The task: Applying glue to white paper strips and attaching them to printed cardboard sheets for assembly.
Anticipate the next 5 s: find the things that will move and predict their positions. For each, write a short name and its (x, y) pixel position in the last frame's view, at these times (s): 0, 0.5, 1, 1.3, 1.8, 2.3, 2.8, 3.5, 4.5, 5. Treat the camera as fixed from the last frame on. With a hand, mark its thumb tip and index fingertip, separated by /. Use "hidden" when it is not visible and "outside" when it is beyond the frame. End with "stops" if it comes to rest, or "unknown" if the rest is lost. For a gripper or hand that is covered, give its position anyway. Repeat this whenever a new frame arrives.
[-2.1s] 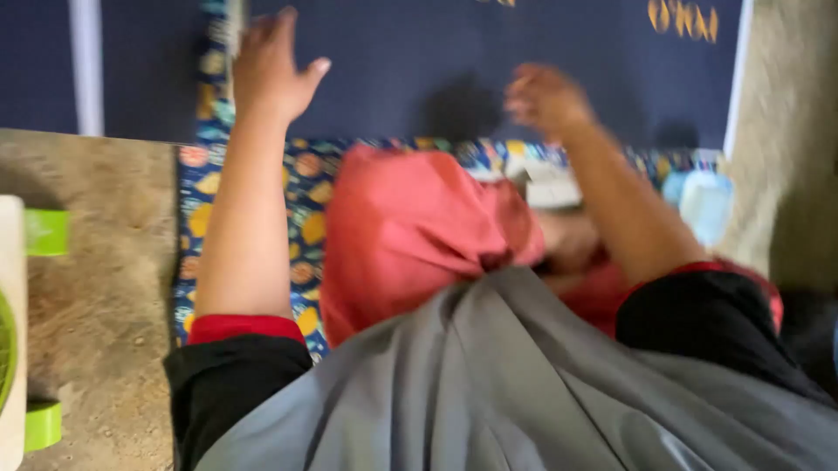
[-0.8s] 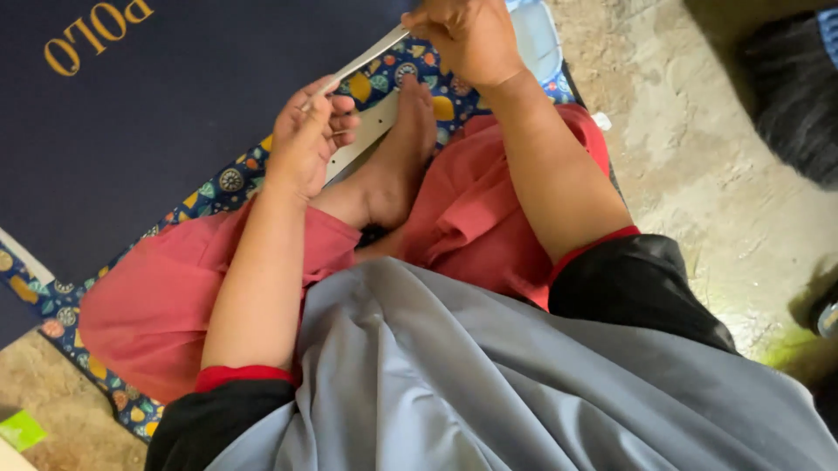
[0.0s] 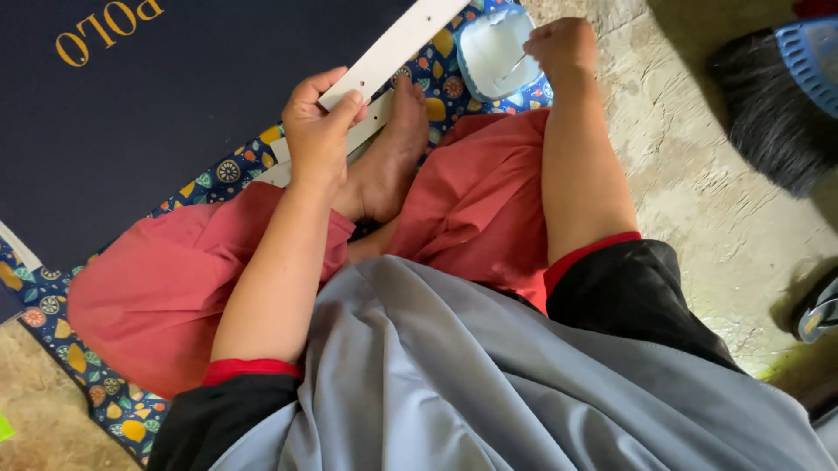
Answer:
white paper strip with holes: (393, 47) (375, 50) (384, 67) (373, 58) (390, 49) (396, 46) (397, 46) (399, 50) (381, 50) (371, 49)
thin glue applicator stick: (520, 60) (499, 40) (471, 13) (466, 10) (427, 33) (411, 54) (468, 24) (409, 66) (443, 47) (562, 43)
left hand: (355, 95)/(344, 75) (350, 99)/(337, 87) (349, 99)/(343, 87) (339, 95)/(329, 76) (344, 93)/(333, 74) (343, 93)/(333, 71) (342, 93)/(332, 69) (348, 98)/(345, 70) (332, 97)/(327, 71) (324, 97)/(320, 71)
right hand: (531, 46)/(535, 38) (501, 33)/(504, 29) (505, 16)/(503, 18) outside/(524, 1) (474, 20)/(475, 20) (455, 44)/(458, 38) (524, 14)/(526, 9) (449, 69)/(456, 57) (466, 74)/(469, 70) (594, 33)/(589, 33)

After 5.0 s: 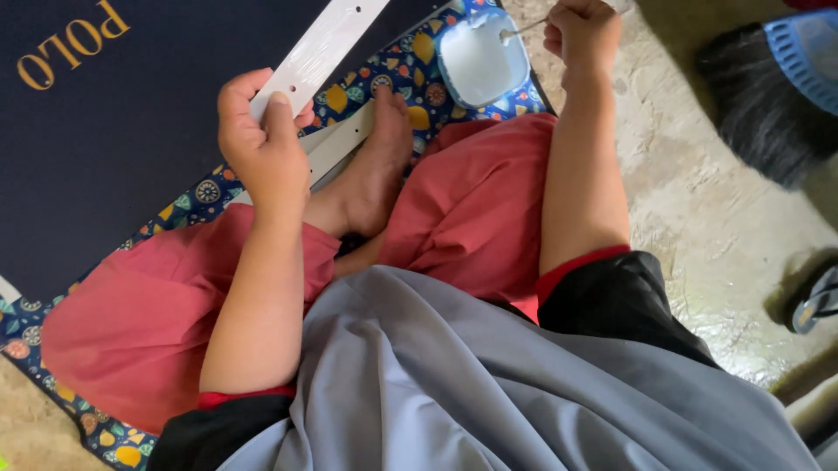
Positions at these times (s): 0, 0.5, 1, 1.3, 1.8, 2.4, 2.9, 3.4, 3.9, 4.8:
white paper strip with holes: (321, 50) (331, 54) (331, 57) (334, 60) (334, 63) (329, 60) (322, 42) (336, 58) (334, 50) (325, 49)
thin glue applicator stick: (526, 27) (544, 30) (543, 16) (531, 18) (534, 20) (466, 46) (276, 116) (299, 97) (291, 129) (352, 77)
left hand: (277, 102)/(270, 76) (283, 105)/(275, 78) (285, 109)/(278, 84) (289, 110)/(282, 84) (289, 112)/(282, 87) (285, 109)/(277, 86) (270, 109)/(255, 83) (280, 119)/(268, 96) (276, 116)/(261, 89) (263, 116)/(249, 89)
right hand: (558, 15)/(553, 15) (578, 15)/(574, 13) (580, 10)/(573, 10) outside/(555, 12) (568, 12)/(564, 3) outside (396, 90)/(394, 75) (413, 71)/(414, 58) (383, 125)/(379, 124) (464, 51)/(463, 49)

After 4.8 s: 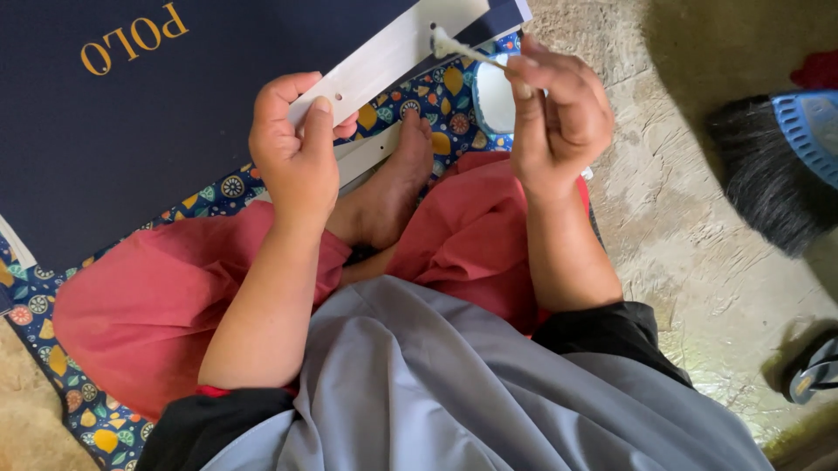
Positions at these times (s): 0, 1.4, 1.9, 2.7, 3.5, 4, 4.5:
white paper strip with holes: (389, 55) (384, 66) (358, 50) (420, 52) (391, 65) (319, 41) (324, 54)
white paper strip with holes: hidden hidden hidden hidden (414, 77) (406, 34) (425, 56)
thin glue applicator stick: (474, 54) (533, 85) (548, 99) stops
left hand: (322, 106)/(315, 80) (365, 125)/(334, 86) (352, 113)/(317, 70) (389, 141)/(383, 96) (356, 120)/(373, 92) (327, 107)/(307, 73) (343, 114)/(326, 86)
right hand: (518, 71)/(520, 68) (573, 69)/(573, 59) (575, 80)/(589, 63) (408, 118)/(407, 57) (423, 100)/(405, 68) (428, 79)/(432, 41) (365, 116)/(360, 77)

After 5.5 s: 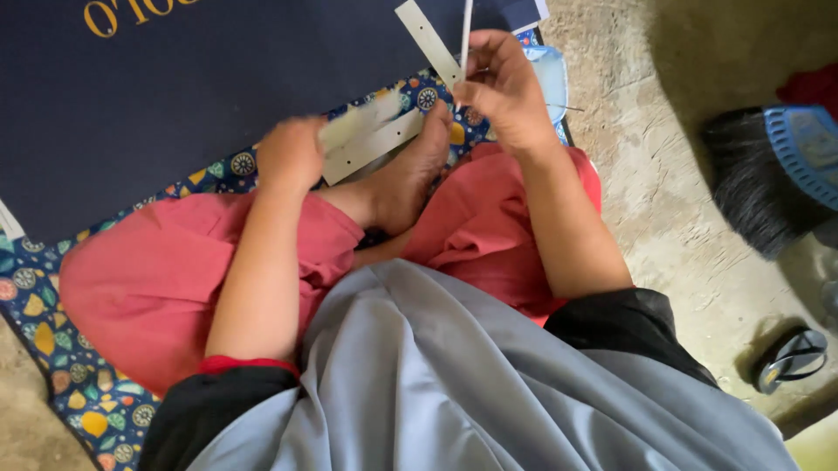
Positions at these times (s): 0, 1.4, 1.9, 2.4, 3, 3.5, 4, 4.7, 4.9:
white paper strip with holes: (466, 39) (429, 71) (418, 80) (409, 98) (408, 98) (405, 97) (404, 91) (461, 75) (457, 79)
white paper strip with holes: (356, 123) (313, 152) (313, 152) (313, 152) (313, 152) (313, 152) (313, 152) hidden hidden
thin glue applicator stick: (566, 107) (559, 102) (568, 122) (565, 124) (572, 115) (576, 121) (580, 127) (468, 84) (515, 63)
left hand: (310, 141)/(319, 130) (389, 124)/(390, 103) (383, 122)/(385, 102) (379, 129)/(378, 106) (377, 128)/(376, 106) (373, 127)/(372, 104) (372, 125)/(372, 101) (391, 112)/(396, 83) (392, 116)/(397, 90)
right hand: (455, 98)/(466, 45) (571, 107)/(575, 106) (592, 123)/(588, 123) (582, 129)/(587, 124) (586, 116)/(588, 108) (614, 112)/(614, 105) (602, 115)/(600, 109) (501, 106)/(509, 98) (537, 89)/(547, 84)

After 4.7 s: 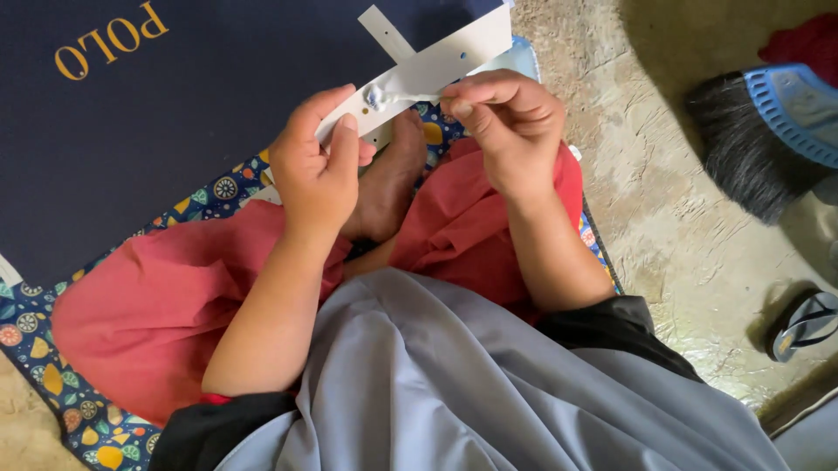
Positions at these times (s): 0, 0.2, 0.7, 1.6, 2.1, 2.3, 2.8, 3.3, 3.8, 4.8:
white paper strip with holes: (416, 77) (413, 82) (405, 70) (397, 79) (402, 81) (411, 78) (406, 75) (411, 82) (394, 76) (383, 64)
thin glue applicator stick: (411, 97) (457, 69) (393, 124) (438, 96) (441, 87) (390, 121) (454, 96) (470, 71) (450, 90) (565, 77)
left hand: (350, 125)/(349, 96) (351, 130)/(351, 103) (335, 123)/(345, 92) (337, 129)/(347, 100) (344, 129)/(354, 99) (347, 126)/(357, 97) (336, 124)/(342, 94) (346, 131)/(346, 106) (335, 131)/(335, 104) (320, 117)/(332, 94)
right hand: (463, 105)/(469, 96) (499, 82)/(508, 77) (424, 160)/(419, 162) (454, 142)/(451, 138) (463, 114)/(459, 123) (411, 164)/(406, 161) (490, 110)/(491, 111) (525, 82)/(533, 75) (498, 96)/(501, 96) (597, 75)/(589, 77)

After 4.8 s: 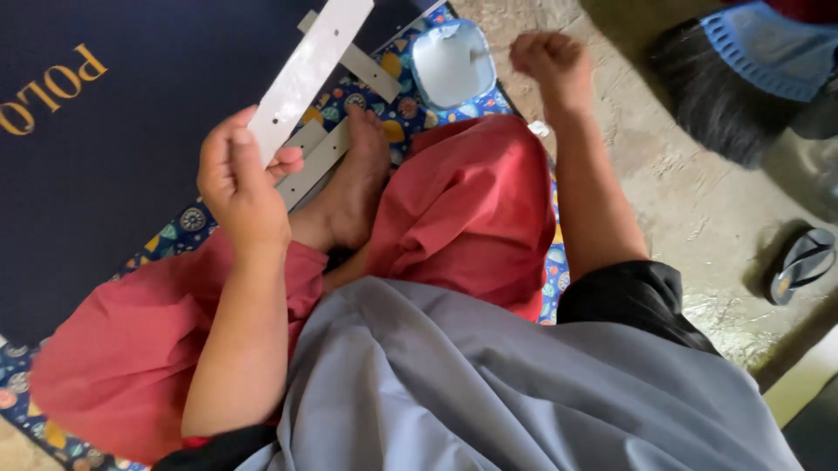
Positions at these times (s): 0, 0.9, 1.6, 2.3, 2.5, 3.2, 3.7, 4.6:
white paper strip with holes: (306, 72) outside (38, 331) (113, 336) (113, 336) (113, 336) (113, 336) hidden
white paper strip with holes: hidden (313, 38) (364, 30) (276, 126) stops
thin glue applicator stick: (492, 51) (445, 52) stops
navy POLO printed sheet: (118, 137) (118, 137) (118, 137) (118, 137) (113, 148) (151, 116) (133, 120) (148, 100)
left hand: (245, 135)/(253, 110) outside (7, 416)/(14, 396) (69, 392)/(60, 394) (40, 326)/(22, 331) (32, 306)/(21, 306) (13, 307)/(5, 305) outside
right hand: (525, 43)/(518, 46) (373, 69)/(375, 38) (416, 52)/outside (198, 128)/(185, 114) (151, 212)/(118, 204) (187, 224)/(141, 198) (177, 227)/(139, 201) (18, 168)/outside

